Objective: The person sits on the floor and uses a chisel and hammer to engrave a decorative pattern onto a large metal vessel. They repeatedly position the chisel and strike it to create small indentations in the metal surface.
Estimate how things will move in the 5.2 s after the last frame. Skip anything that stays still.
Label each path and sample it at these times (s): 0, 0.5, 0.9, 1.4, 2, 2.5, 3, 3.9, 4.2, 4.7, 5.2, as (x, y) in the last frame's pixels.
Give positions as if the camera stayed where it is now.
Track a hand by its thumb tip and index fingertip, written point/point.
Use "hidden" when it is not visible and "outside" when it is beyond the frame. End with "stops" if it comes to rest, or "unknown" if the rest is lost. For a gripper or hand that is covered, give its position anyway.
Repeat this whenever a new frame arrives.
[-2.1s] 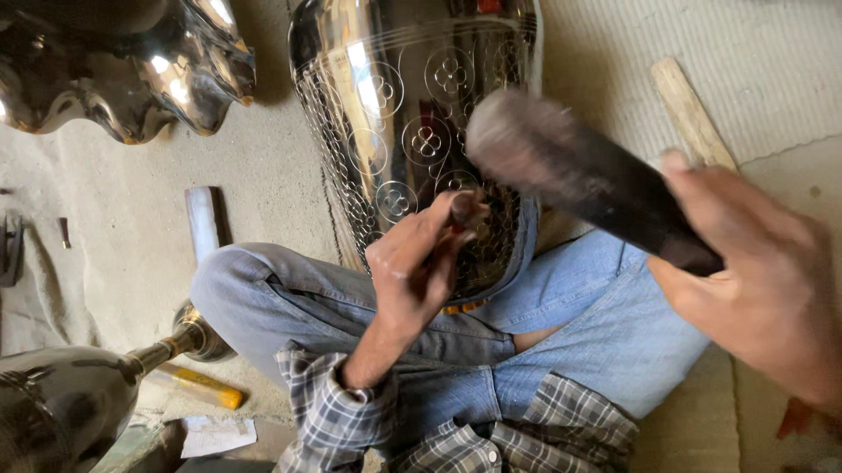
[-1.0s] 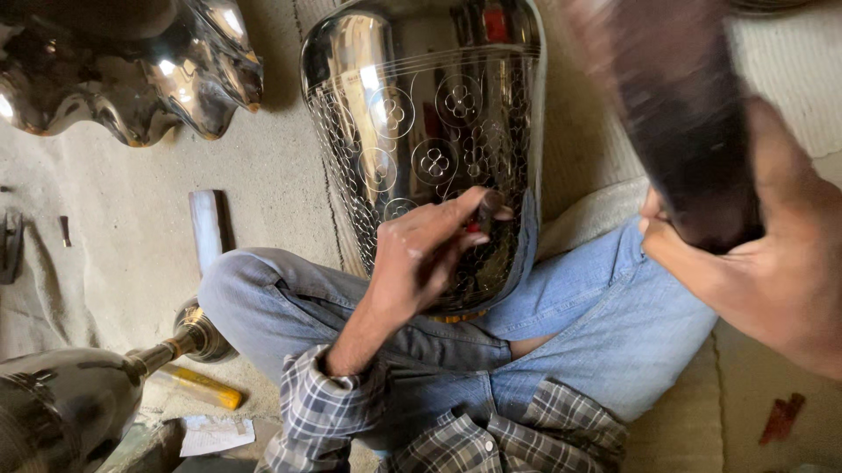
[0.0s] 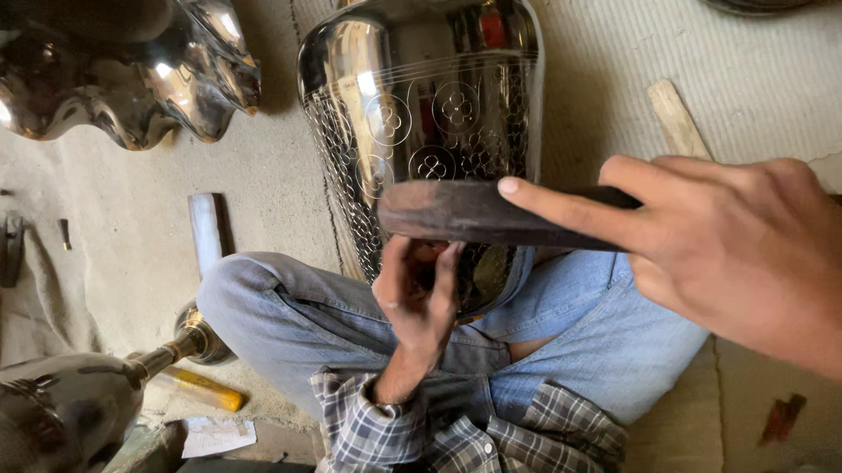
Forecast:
dark wooden mallet stick: (513, 214) (509, 212) (609, 156) (603, 218) (600, 246) (745, 255) (724, 290) (650, 237) (586, 196) (544, 195) (522, 157)
small metal chisel with red band: (452, 227) (463, 224) (473, 221) (501, 228) (510, 239) (486, 233) (475, 203) (519, 236) (479, 218) (437, 232) (426, 236)
left hand: (450, 244)/(418, 222) (451, 241)/(433, 226) (472, 238)/(469, 199) (487, 238)/(511, 205) (460, 247)/(526, 220) (467, 248)/(495, 211) (475, 215)/(491, 169) (473, 234)/(532, 215) (459, 222)/(488, 190) (455, 236)/(449, 211) (453, 238)/(424, 216)
right hand: (653, 229)/(526, 198) (654, 220)/(539, 183) (648, 228)/(654, 131) (645, 269)/(648, 192) (628, 296)/(650, 234) (655, 280)/(703, 264) (638, 301)/(684, 294) (618, 293)/(674, 237) (636, 259)/(639, 186) (629, 242)/(601, 157) (633, 218)/(606, 143)

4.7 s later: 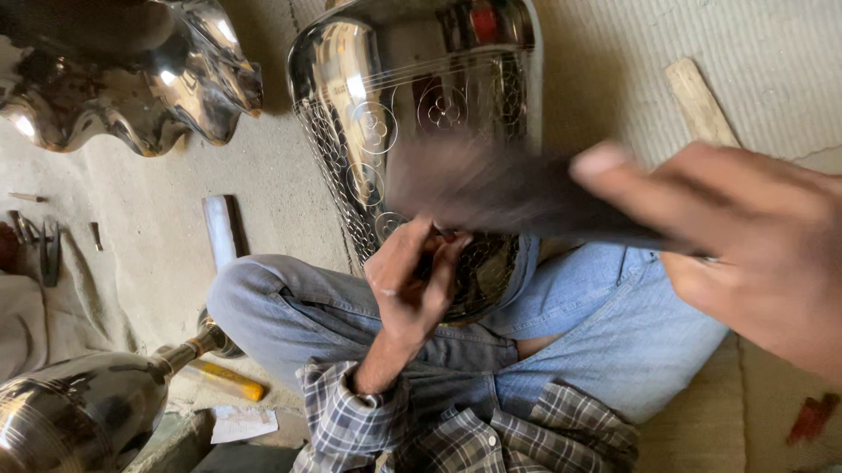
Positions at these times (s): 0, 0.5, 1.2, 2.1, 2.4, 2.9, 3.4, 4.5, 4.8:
dark wooden mallet stick: (542, 197) (515, 160) (603, 227) (645, 270) (710, 278) (601, 241) (556, 181) (630, 203) (603, 258)
small metal chisel with red band: (437, 234) (424, 240) (511, 226) (543, 234) (541, 253) (515, 221) (443, 213) (513, 223) (527, 234)
left hand: (456, 237)/(448, 213) (452, 239)/(420, 220) (495, 233)/(524, 202) (508, 246)/(567, 225) (507, 266)/(573, 247) (480, 224)/(530, 196) (457, 222)/(445, 185) (488, 233)/(516, 207) (491, 242)/(542, 223)
right hand: (635, 243)/(597, 159) (637, 220)/(599, 146) (639, 286)/(650, 210) (599, 335)/(662, 276) (602, 331)/(726, 284) (621, 301)/(657, 238) (662, 242)/(609, 176) (640, 279)/(672, 194) (611, 324)/(654, 261)

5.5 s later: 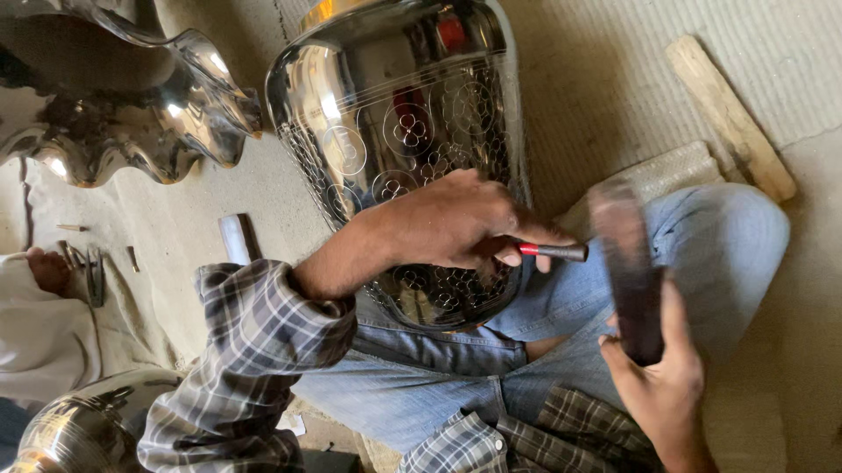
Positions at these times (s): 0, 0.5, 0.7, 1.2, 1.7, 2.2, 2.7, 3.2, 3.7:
dark wooden mallet stick: (629, 273) (696, 226) (634, 197) (787, 170) (711, 226) (670, 213) (649, 224) (790, 204) (712, 225)
small metal chisel with red band: (546, 251) (519, 216) (505, 209) (476, 220) (526, 223) (465, 219) (318, 243) (331, 298) (376, 188)
left hand: (519, 264)/(581, 246) (477, 237)/(526, 192) (483, 234)/(512, 187) (477, 226)/(471, 208) (502, 241)/(549, 198) (469, 225)/(462, 210) (354, 241)/(312, 227) (357, 299)/(332, 280) (396, 203)/(355, 161)
right hand: (596, 342)/(664, 274) (634, 301)/(676, 229) (644, 281)/(667, 198) (682, 258)/(761, 184) (642, 297)/(695, 225) (687, 271)/(729, 215) (674, 265)/(733, 204) (676, 286)/(711, 274) (633, 286)/(663, 266)

